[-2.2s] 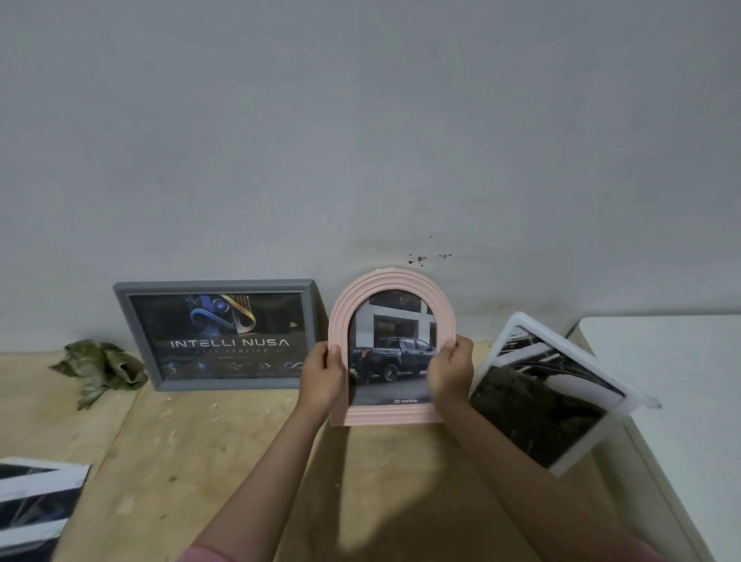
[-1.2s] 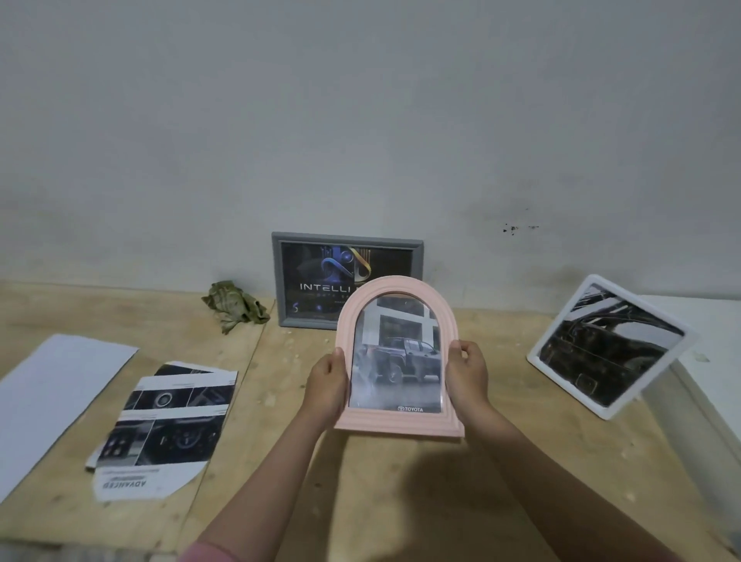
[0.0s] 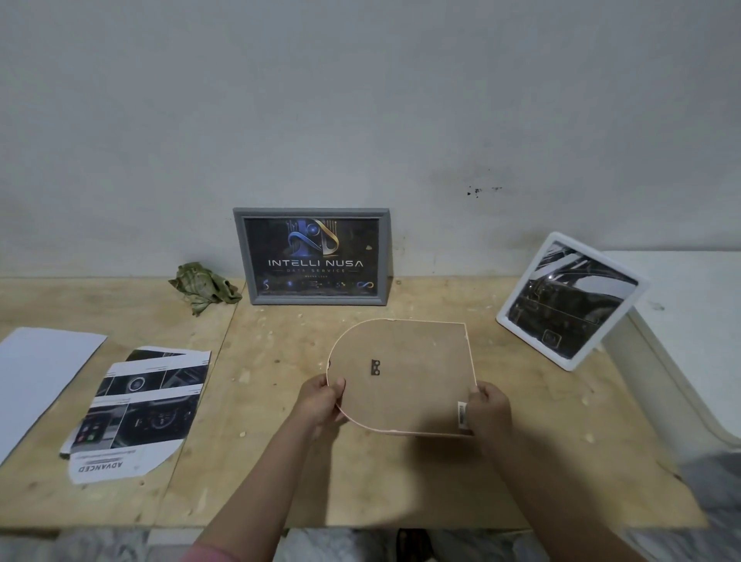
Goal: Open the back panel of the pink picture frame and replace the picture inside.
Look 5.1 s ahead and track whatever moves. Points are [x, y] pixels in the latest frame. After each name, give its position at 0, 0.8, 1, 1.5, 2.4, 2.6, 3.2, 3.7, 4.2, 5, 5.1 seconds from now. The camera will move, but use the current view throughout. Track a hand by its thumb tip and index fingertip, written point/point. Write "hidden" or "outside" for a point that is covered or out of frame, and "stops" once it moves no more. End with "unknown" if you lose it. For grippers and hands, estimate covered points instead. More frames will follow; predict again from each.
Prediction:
pink arched picture frame: [403, 379] [420, 381] [423, 375] [424, 373] [406, 387] stops
brown arched back panel: [404, 377] [416, 380] [419, 375] [420, 369] [395, 380] [393, 369] [510, 405] [560, 433] [562, 434] [576, 430] [576, 430]
left hand: [342, 383]/[349, 383] [345, 372]/[364, 365] [351, 368]/[366, 356] [348, 364]/[360, 370] [324, 370]/[329, 388] [319, 360]/[326, 375] [437, 397]/[441, 399] [494, 439]/[504, 441] [517, 452]/[517, 455] [388, 388]/[363, 383] [386, 384]/[358, 375]
right hand: [476, 390]/[466, 390] [483, 396]/[475, 392] [485, 391]/[478, 387] [487, 386]/[479, 381] [463, 403]/[457, 395] [466, 377]/[461, 373] [596, 429]/[588, 417] [637, 452]/[630, 440] [629, 471]/[627, 460] [443, 374]/[448, 345] [431, 373]/[440, 342]

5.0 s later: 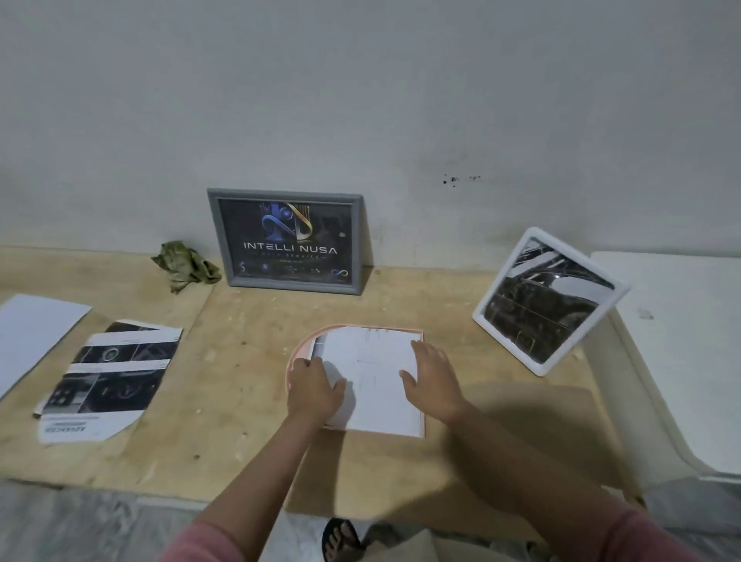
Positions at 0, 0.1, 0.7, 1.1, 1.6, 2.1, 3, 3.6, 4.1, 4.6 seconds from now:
dark pickup picture with white back: [368, 380] [368, 380] [366, 380] [366, 379] [364, 361] [259, 360] [31, 352] [39, 364] [42, 347] [42, 347]
left hand: [343, 378]/[320, 372] [342, 375]/[318, 363] [340, 377]/[316, 357] [319, 363]/[315, 364] [316, 349]/[307, 353] [186, 391]/[183, 391] outside outside [30, 394]/[8, 410] [77, 422]/[42, 429]
right hand: [403, 370]/[414, 341] [391, 368]/[407, 336] [384, 385]/[407, 356] [385, 378]/[407, 346] [412, 346]/[412, 338] [297, 320]/[292, 318] [32, 307]/[37, 295] [28, 333]/[43, 317] [97, 324]/[112, 316] [130, 362]/[158, 336]

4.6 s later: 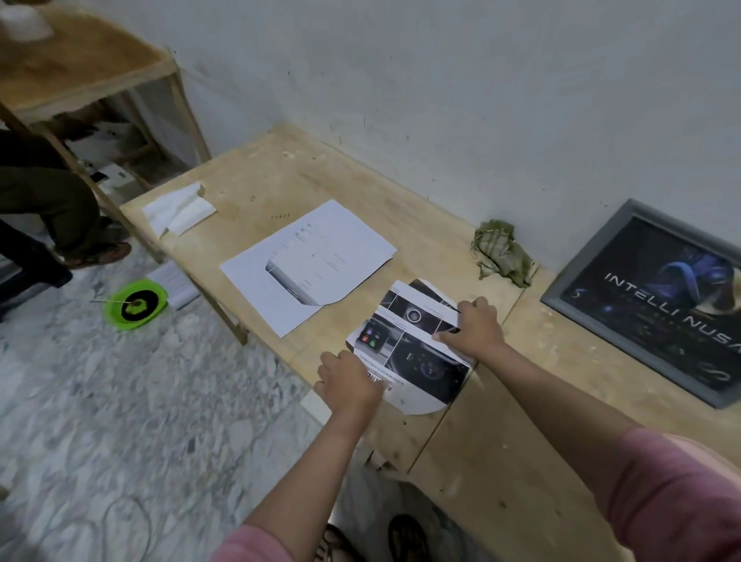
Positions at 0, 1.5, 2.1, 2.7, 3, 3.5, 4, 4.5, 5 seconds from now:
white pickup picture with dashboard print on back: [415, 348] outside outside outside outside outside stops
left hand: [387, 379]/[353, 364] [637, 499]/[658, 509] [653, 504]/[661, 518] outside/[701, 504] [700, 555]/[704, 494] outside outside outside outside
right hand: [433, 336]/[460, 321] outside outside outside outside outside outside outside outside

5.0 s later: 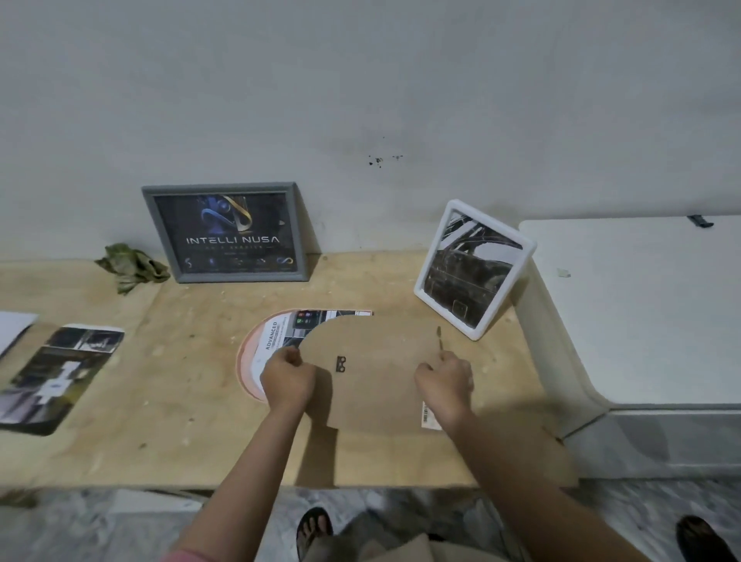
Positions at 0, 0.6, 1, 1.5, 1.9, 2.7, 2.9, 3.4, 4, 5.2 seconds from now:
brown arched back panel: [370, 373] [305, 354] stops
left hand: [300, 370]/[306, 357] [249, 353]/[245, 339] [257, 364]/[252, 357] [273, 368]/[248, 349] [275, 372]/[248, 355] [289, 393]/[242, 343] [289, 396]/[242, 340] [310, 357]/[294, 315] [307, 359]/[295, 318] [278, 362]/[272, 331]
right hand: [425, 368]/[432, 358] [346, 351]/[360, 346] [343, 358]/[356, 356] [349, 385]/[364, 367] [350, 388]/[365, 367] [336, 400]/[366, 366] [336, 401]/[366, 370] [327, 356]/[347, 328] [331, 347]/[351, 327] [317, 373]/[337, 351]

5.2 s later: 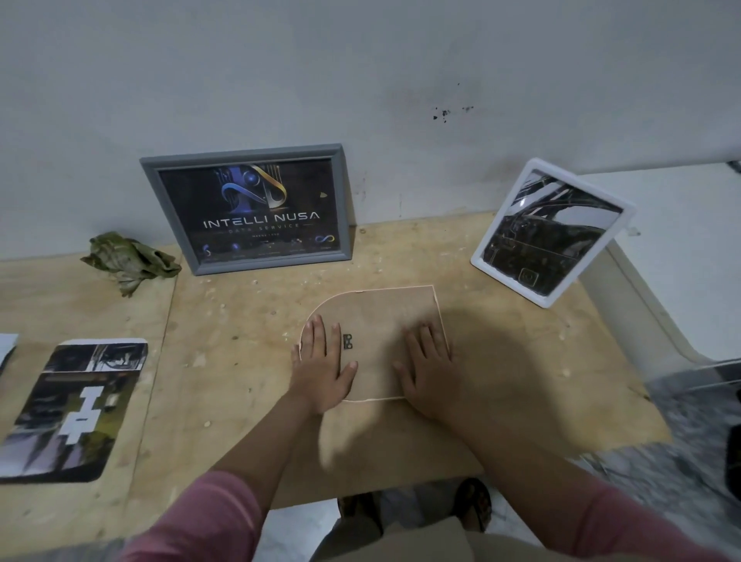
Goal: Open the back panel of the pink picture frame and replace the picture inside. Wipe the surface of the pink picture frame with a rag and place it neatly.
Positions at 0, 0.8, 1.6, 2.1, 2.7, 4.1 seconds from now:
pink arched picture frame: [375, 345] [391, 343] [397, 314] [426, 266] [407, 295] outside
brown arched back panel: [376, 344] [392, 342] [401, 309] hidden hidden hidden
white pickup picture with dashboard print on back: hidden hidden hidden [424, 258] [404, 288] outside
green rag: [130, 261] [130, 261] [130, 261] [130, 261] [130, 261] [98, 252]
left hand: [355, 358]/[331, 322] [331, 340]/[321, 345] [304, 291]/[332, 307] [342, 251]/[354, 268] [339, 293]/[355, 310] outside
right hand: [397, 364]/[407, 335] [367, 418]/[373, 393] [385, 338]/[382, 327] [496, 225]/[486, 233] [460, 262]/[441, 279] [114, 262]/[120, 246]

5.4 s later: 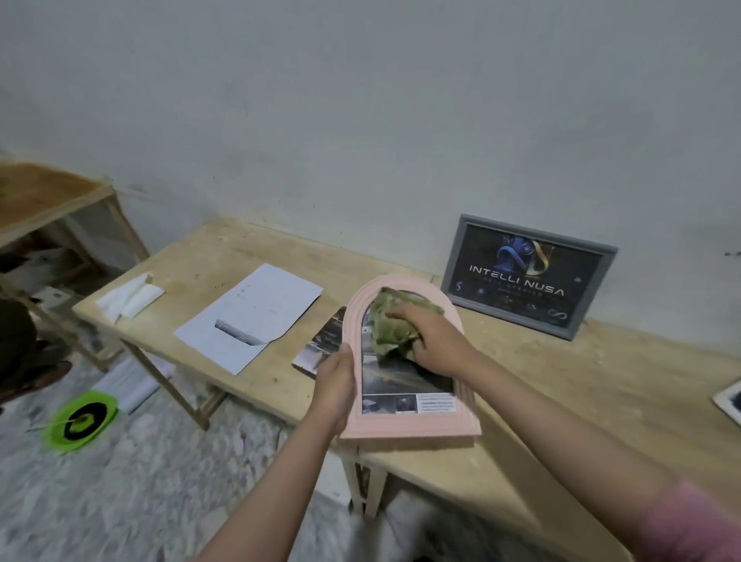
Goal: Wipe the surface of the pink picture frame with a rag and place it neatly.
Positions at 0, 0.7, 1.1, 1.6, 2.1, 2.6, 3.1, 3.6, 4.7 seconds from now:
pink arched picture frame: [408, 359] [565, 365] [652, 368] [669, 349] [684, 312] [665, 332] [645, 332] [657, 331] [662, 388]
white pickup picture with dashboard print on back: [403, 365] [564, 361] [645, 364] [671, 347] [690, 310] [667, 327] [645, 326] [652, 324] [662, 390]
green rag: [396, 321] [617, 349] [653, 348] [715, 403] [643, 399] [684, 346] [639, 403] [685, 395] [676, 345]
left hand: [344, 342]/[362, 363] [500, 338]/[519, 358] [594, 340]/[601, 373] [616, 330]/[619, 360] [650, 327]/[635, 351] [603, 324]/[620, 352] [581, 325]/[606, 339] [591, 326]/[599, 331] [601, 351]/[605, 376]
right hand: [414, 343]/[389, 310] [649, 366]/[609, 345] [662, 386]/[649, 325] [710, 406]/[705, 390] [636, 413]/[612, 376] [670, 370]/[677, 320] [653, 461]/[598, 421] [682, 461]/[627, 393] [685, 388]/[640, 324]

